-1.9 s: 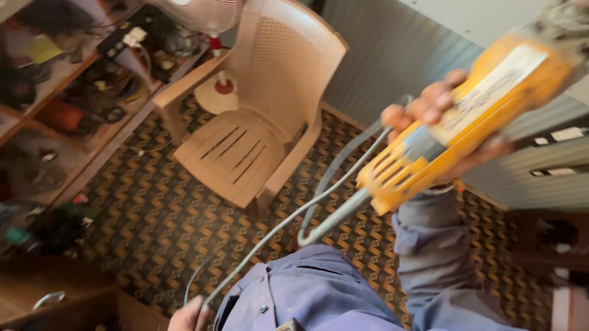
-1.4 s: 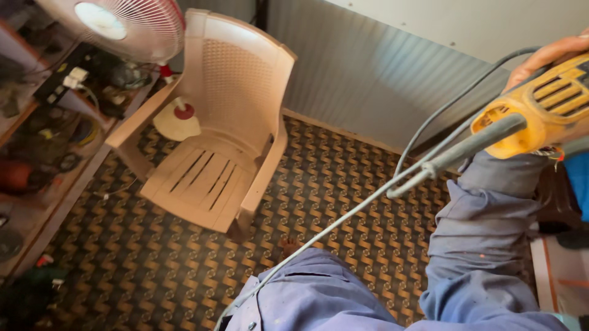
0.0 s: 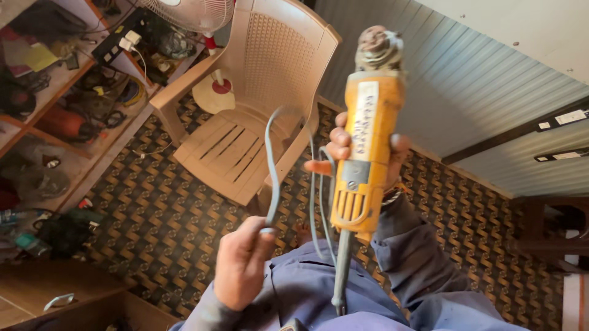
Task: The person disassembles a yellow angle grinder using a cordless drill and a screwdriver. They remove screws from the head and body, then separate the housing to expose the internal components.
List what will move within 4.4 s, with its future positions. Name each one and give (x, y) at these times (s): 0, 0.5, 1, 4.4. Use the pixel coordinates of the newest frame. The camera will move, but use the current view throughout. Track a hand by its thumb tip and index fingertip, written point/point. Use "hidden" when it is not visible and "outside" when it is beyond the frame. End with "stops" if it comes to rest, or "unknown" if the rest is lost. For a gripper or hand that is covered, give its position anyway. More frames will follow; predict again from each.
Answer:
yellow angle grinder: (368, 138) (372, 128) (339, 134) (307, 165)
left hand: (269, 233)/(272, 234) (272, 227)/(274, 236) (277, 205)/(281, 214) outside/(101, 298)
right hand: (404, 136)/(345, 118) (395, 135)/(346, 111) (358, 137)/(314, 125) (300, 206)/(284, 150)

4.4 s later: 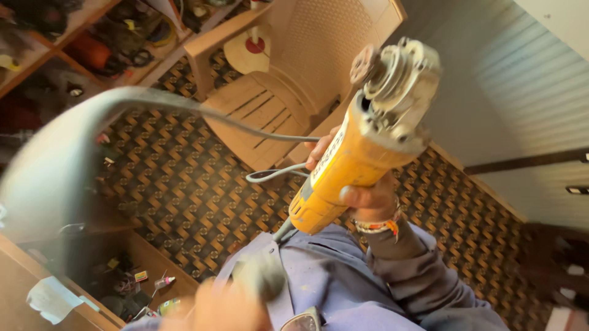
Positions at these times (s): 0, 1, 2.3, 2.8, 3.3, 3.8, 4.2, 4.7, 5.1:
yellow angle grinder: (359, 152) (165, 248) outside outside outside outside outside outside outside
left hand: outside/(175, 298) (215, 265)/(186, 214) outside outside outside outside outside outside outside
right hand: (343, 194)/(335, 130) (198, 280)/(161, 212) (27, 214)/(0, 214) outside outside outside outside outside outside

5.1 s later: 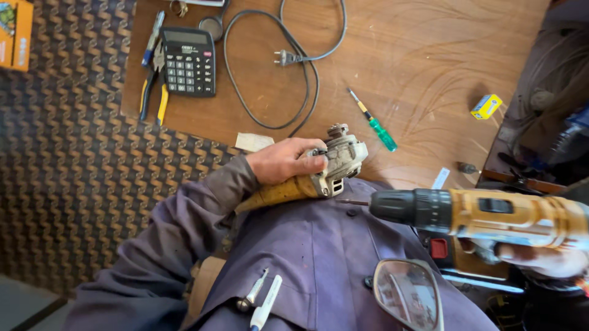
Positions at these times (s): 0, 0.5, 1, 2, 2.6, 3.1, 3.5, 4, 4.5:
yellow angle grinder: (304, 179) (296, 166) (296, 167) (296, 169) (298, 168) (290, 161) (263, 100) (297, 108) (291, 154)
yellow cordless drill: (492, 221) (459, 229) (458, 241) (457, 219) (470, 226) (488, 194) (453, 179) (456, 190) (474, 213)
left hand: (325, 165)/(326, 164) (325, 155)/(323, 161) (333, 161)/(323, 162) (333, 157)/(318, 166) (337, 156)/(321, 166) (320, 133)/(314, 145) (328, 111)/(298, 96) (325, 102)/(293, 94) (303, 120)/(308, 141)
right hand: (501, 249)/(478, 216) (458, 262)/(447, 229) (450, 271)/(442, 236) (453, 256)/(435, 225) (474, 261)/(448, 225) (470, 216)/(466, 184) (433, 199)/(437, 173) (429, 208)/(434, 183) (455, 244)/(447, 219)

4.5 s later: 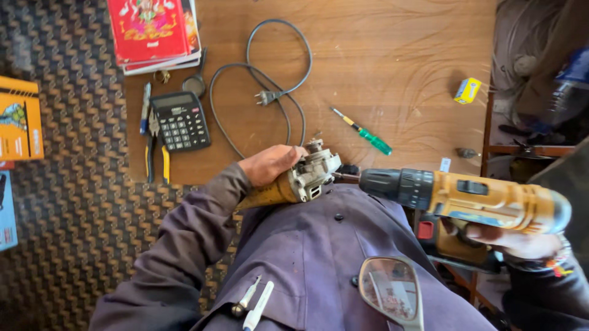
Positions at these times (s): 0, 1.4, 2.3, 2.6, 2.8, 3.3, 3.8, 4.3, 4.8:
yellow angle grinder: (290, 182) (277, 193) (278, 204) (282, 206) (280, 203) (283, 193) (276, 171) (276, 184) (282, 180)
yellow cordless drill: (474, 204) (432, 217) (408, 217) (409, 204) (416, 202) (437, 192) (419, 151) (474, 167) (457, 142)
left hand: (293, 150)/(304, 165) (255, 166)/(291, 179) (263, 199)/(287, 184) (267, 200)/(287, 186) (266, 196)/(287, 185) (269, 177)/(286, 179) (275, 128)/(295, 149) (291, 186)/(290, 165) (296, 186)/(291, 166)
right hand: (469, 235)/(454, 211) (444, 260)/(423, 228) (408, 261)/(397, 228) (409, 253)/(400, 218) (417, 250)/(414, 216) (438, 240)/(421, 209) (410, 179)/(400, 157) (457, 185)/(450, 156) (426, 155)/(435, 131)

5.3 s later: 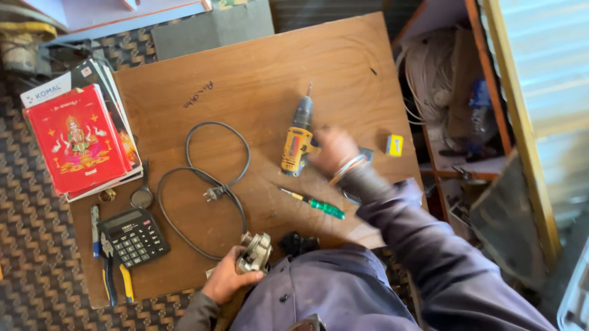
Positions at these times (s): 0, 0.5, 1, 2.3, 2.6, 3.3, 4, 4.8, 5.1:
yellow angle grinder: (247, 267) (254, 261) (251, 264) outside outside (208, 329) (210, 326) outside outside
yellow cordless drill: (304, 143) (302, 147) (302, 147) (446, 259) (424, 274) (419, 259) (416, 252) (382, 263) (406, 291)
dark screwdriver bit: (374, 71) (349, 90) hidden (288, 280) (277, 309) (281, 290) (280, 291) (255, 321) (259, 309)
left hand: (260, 275)/(247, 249) (267, 273)/(253, 250) (265, 271)/(254, 246) outside/(244, 306) outside/(243, 316) outside/(241, 312) outside/(241, 310) outside/(239, 317) outside/(237, 316)
right hand: (317, 147)/(321, 127) (362, 99)/(362, 94) (316, 155)/(314, 152) (397, 267)/(393, 249) (413, 299)/(398, 272) (432, 297)/(414, 271) (429, 293)/(407, 265) (401, 303)/(378, 269) (412, 313)/(389, 277)

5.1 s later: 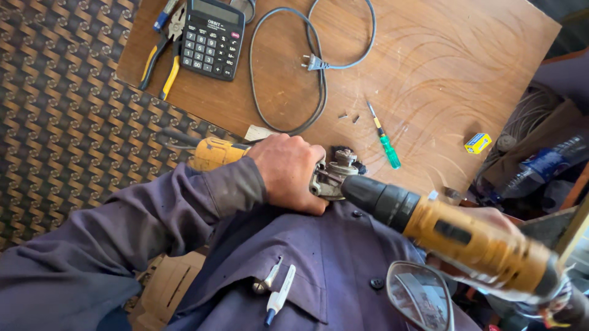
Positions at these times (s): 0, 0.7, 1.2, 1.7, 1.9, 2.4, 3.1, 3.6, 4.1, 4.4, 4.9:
yellow angle grinder: (276, 167) (271, 170) (274, 166) (286, 160) (286, 158) (292, 159) (299, 159) (290, 156) (300, 169) stops
yellow cordless drill: (460, 241) (467, 216) (476, 223) (480, 234) (484, 239) (485, 204) (435, 186) (471, 245) (437, 272) (435, 268) (429, 250)
dark screwdriver bit: (331, 177) (332, 180) (341, 179) (349, 180) (359, 176) (393, 139) (382, 136) (358, 160) (319, 184) (316, 184) (319, 180)
left hand: (320, 207)/(307, 168) (316, 213)/(304, 172) (318, 209)/(308, 167) (327, 206)/(319, 166) (328, 201)/(319, 164) (327, 184)/(313, 154) (322, 170)/(307, 155) (285, 197)/(319, 144) (303, 223)/(332, 160) (305, 220)/(333, 163) (307, 214)/(337, 170)
right hand: (448, 260)/(446, 225) (455, 260)/(451, 226) (455, 264)/(453, 233) (454, 270)/(451, 239) (462, 272)/(457, 238) (466, 226)/(454, 201) (414, 197)/(416, 188) (440, 252)/(441, 228) (426, 279)/(423, 250) (428, 273)/(424, 242) (436, 260)/(434, 228)

